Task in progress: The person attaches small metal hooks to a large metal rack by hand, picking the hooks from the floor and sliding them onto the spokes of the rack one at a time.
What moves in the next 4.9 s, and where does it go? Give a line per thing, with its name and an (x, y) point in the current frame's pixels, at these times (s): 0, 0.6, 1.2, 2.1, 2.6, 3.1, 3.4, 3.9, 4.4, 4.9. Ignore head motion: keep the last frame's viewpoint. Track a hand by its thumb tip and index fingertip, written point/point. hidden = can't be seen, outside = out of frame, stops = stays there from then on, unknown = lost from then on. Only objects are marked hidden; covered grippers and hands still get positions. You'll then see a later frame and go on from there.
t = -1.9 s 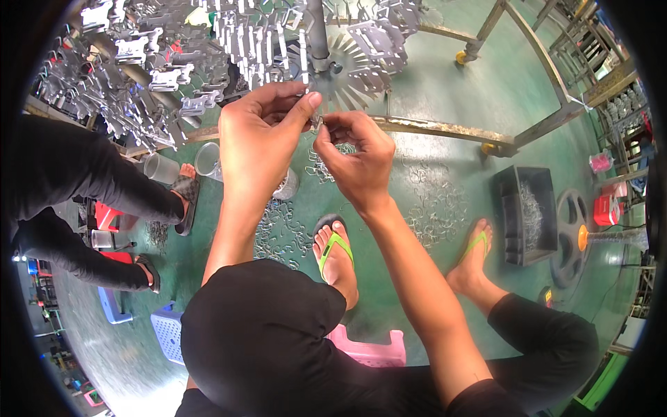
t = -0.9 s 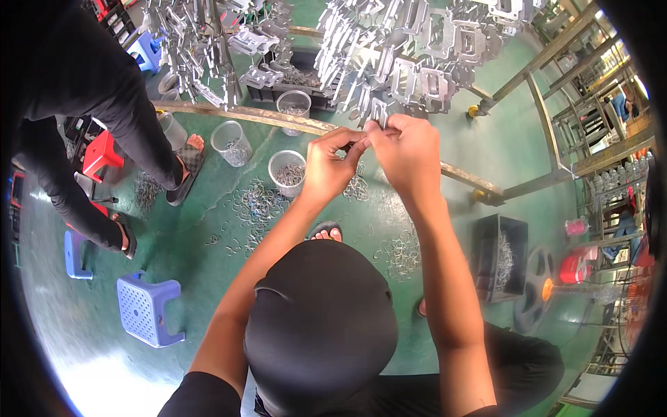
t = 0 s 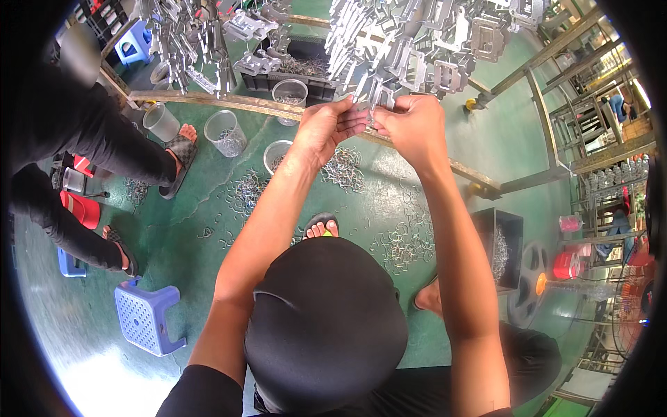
hanging spoked rack of metal brackets: (412, 47) (398, 41) outside outside outside outside outside hidden hidden outside
left hand: (350, 99)/(357, 104) (347, 106)/(356, 111) (337, 120)/(330, 132) (382, 115)/(368, 121) (379, 113)/(367, 117) (380, 112)/(367, 115) (372, 107)/(352, 108) unknown
right hand: (378, 111)/(393, 123) (379, 118)/(387, 126) (409, 113)/(428, 111) (430, 36)/(443, 53) outside outside outside unknown

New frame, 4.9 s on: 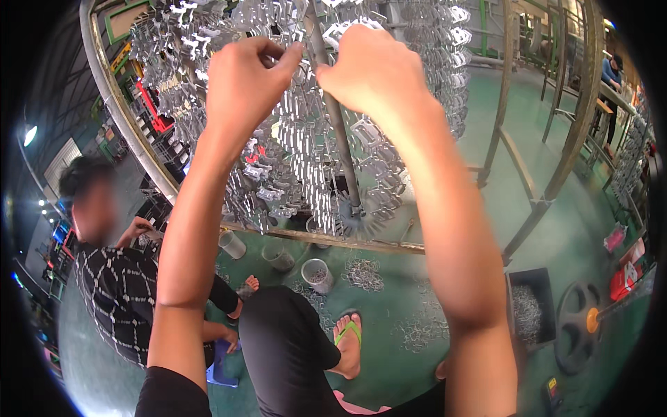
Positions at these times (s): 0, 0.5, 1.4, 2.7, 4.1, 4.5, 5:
hanging spoked rack of metal brackets: (328, 104) (332, 129) (346, 165) (353, 194) (343, 149) (338, 119) (344, 136)
small metal hook: hidden hidden hidden (384, 324) (357, 245) (349, 243) (363, 236)
left hand: (297, 49)/(280, 64) (326, 261)/(326, 248) (358, 237)/(355, 227) (350, 236)/(350, 228) (355, 251)/(357, 243) (343, 228)/(342, 228) (366, 204)/(362, 200)
right hand: (332, 71)/(349, 70) (388, 195)/(398, 190) (358, 246)/(366, 243) (387, 322)/(394, 320) (377, 221)/(376, 213) (360, 221)/(364, 218) (376, 219)/(379, 213)

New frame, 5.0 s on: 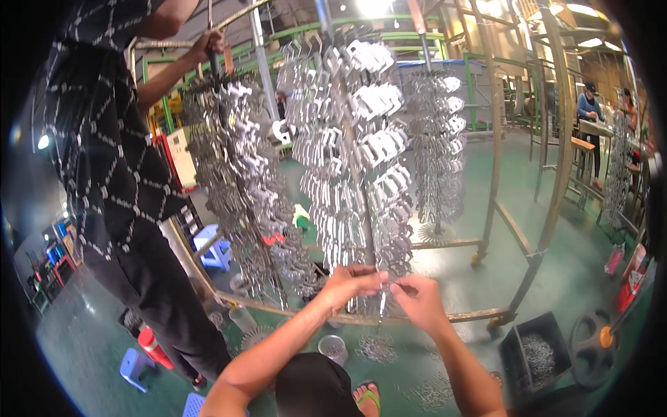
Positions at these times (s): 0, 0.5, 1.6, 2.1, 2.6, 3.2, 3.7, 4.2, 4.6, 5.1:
small metal hook: (382, 304) (389, 308) (384, 335) (383, 336) (393, 328) (401, 317) (405, 316) (396, 313) (383, 321) (387, 315)
small metal hook: hidden hidden (402, 333) (396, 306) (397, 294) (407, 285) (404, 282) (394, 283) (388, 284) hidden
flat silver metal bracket: (385, 289) (394, 291) (390, 318) (390, 319) (396, 309) (402, 300) (401, 298) (392, 298) (385, 300) (387, 293)
left hand: (386, 276)/(379, 275) (390, 306)/(391, 294) (391, 323)/(388, 312) (393, 319)/(389, 312) (389, 300)/(384, 291) (396, 251)/(387, 251) (382, 265)/(386, 257) (377, 269)/(383, 261) (379, 265)/(383, 252) (379, 314)/(374, 305)
right hand: (394, 288)/(396, 284) (401, 285)/(404, 280) (401, 332)/(402, 331) (403, 303)/(401, 300) (403, 297)/(400, 293) (411, 284)/(408, 279) (409, 284)/(407, 278) (398, 286)/(396, 281) (394, 288)/(392, 284) (395, 278)/(396, 273)

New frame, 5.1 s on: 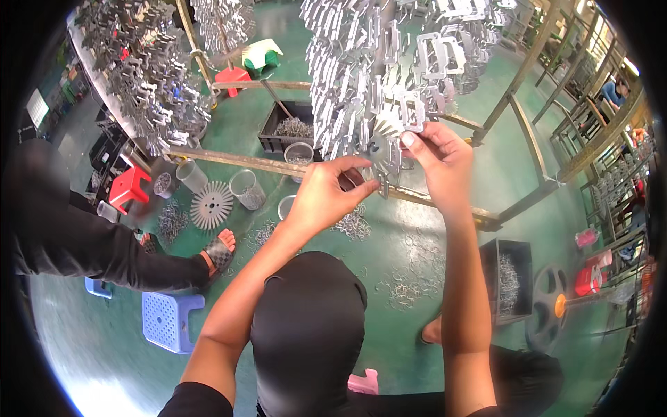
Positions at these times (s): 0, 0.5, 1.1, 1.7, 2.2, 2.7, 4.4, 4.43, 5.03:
hanging spoked rack of metal brackets: (380, 68) (380, 68) (361, 132) (367, 124) (367, 117) (364, 122) (365, 130) (366, 131) (367, 113)
small metal hook: hidden hidden hidden hidden (383, 270) (363, 181) (363, 186) (363, 186) (352, 171)
left hand: (374, 184)/(367, 169) (378, 178)/(374, 162) (370, 166)/(365, 152) (362, 151)/(353, 141) (365, 152)/(353, 142) (358, 155)/(347, 145) (357, 190)/(356, 185) (358, 190)/(357, 186) (339, 169)/(344, 171)
right hand: (410, 137)/(410, 130) (401, 129)/(403, 123) (410, 202)/(413, 203) (398, 258)/(401, 260) (387, 265)/(392, 265) (364, 190)/(369, 183) (365, 189)/(370, 183) (365, 189)/(371, 183) (363, 165)/(372, 166)

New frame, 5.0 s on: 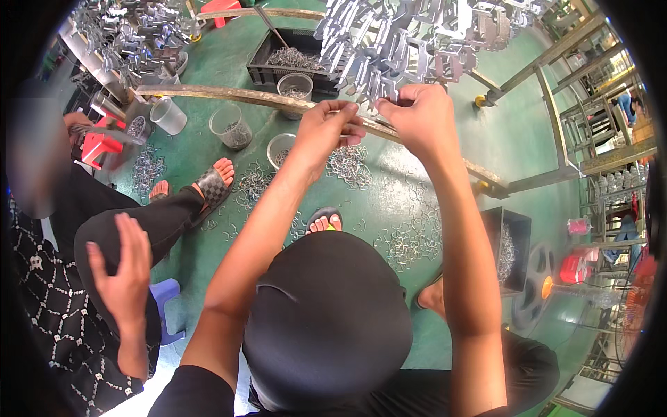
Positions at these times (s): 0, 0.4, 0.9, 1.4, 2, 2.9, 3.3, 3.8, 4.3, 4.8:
hanging spoked rack of metal brackets: (401, 42) (408, 45) (407, 58) (397, 63) (403, 61) outside outside outside outside outside
small metal hook: (370, 109) (375, 110) (381, 122) (381, 124) (384, 127) hidden hidden hidden hidden hidden
left hand: (351, 105)/(355, 109) (347, 91)/(358, 99) (360, 101)/(365, 112) (356, 101)/(363, 112) (356, 108)/(363, 116) (337, 115)/(346, 122) (332, 116)/(346, 123) stops
right hand: (387, 105)/(396, 107) (386, 103)/(395, 110) (392, 117)/(401, 122) (391, 120)/(396, 126) (394, 118)/(404, 131) (400, 104)/(409, 101) (403, 89)/(417, 107) (439, 68)/(453, 88) (435, 43)/(448, 56) (467, 86)/(473, 110)

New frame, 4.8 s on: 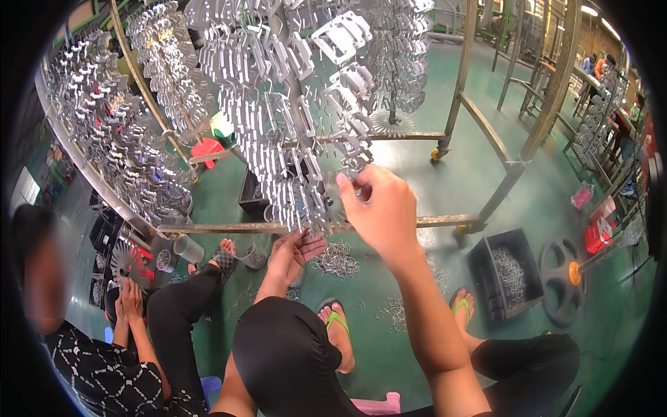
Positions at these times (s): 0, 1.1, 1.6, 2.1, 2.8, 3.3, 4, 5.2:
hanging spoked rack of metal brackets: (292, 99) (276, 51) (273, 40) (276, 58) (277, 96) (278, 82) (277, 100) (306, 175)
left hand: (297, 231)/(305, 233) (294, 230)/(303, 233) (294, 229)/(301, 234) (295, 231)/(305, 233) (287, 228)/(296, 231) (290, 224)/(299, 226) (283, 223)/(290, 229) (319, 214)/(313, 204)
right hand: (344, 180)/(361, 191) (313, 149)/(330, 154) (297, 74)/(309, 77) (296, 86)/(320, 84) (306, 202)/(320, 204) (306, 200)/(317, 204) (338, 210)/(347, 197) (326, 232)/(332, 231)

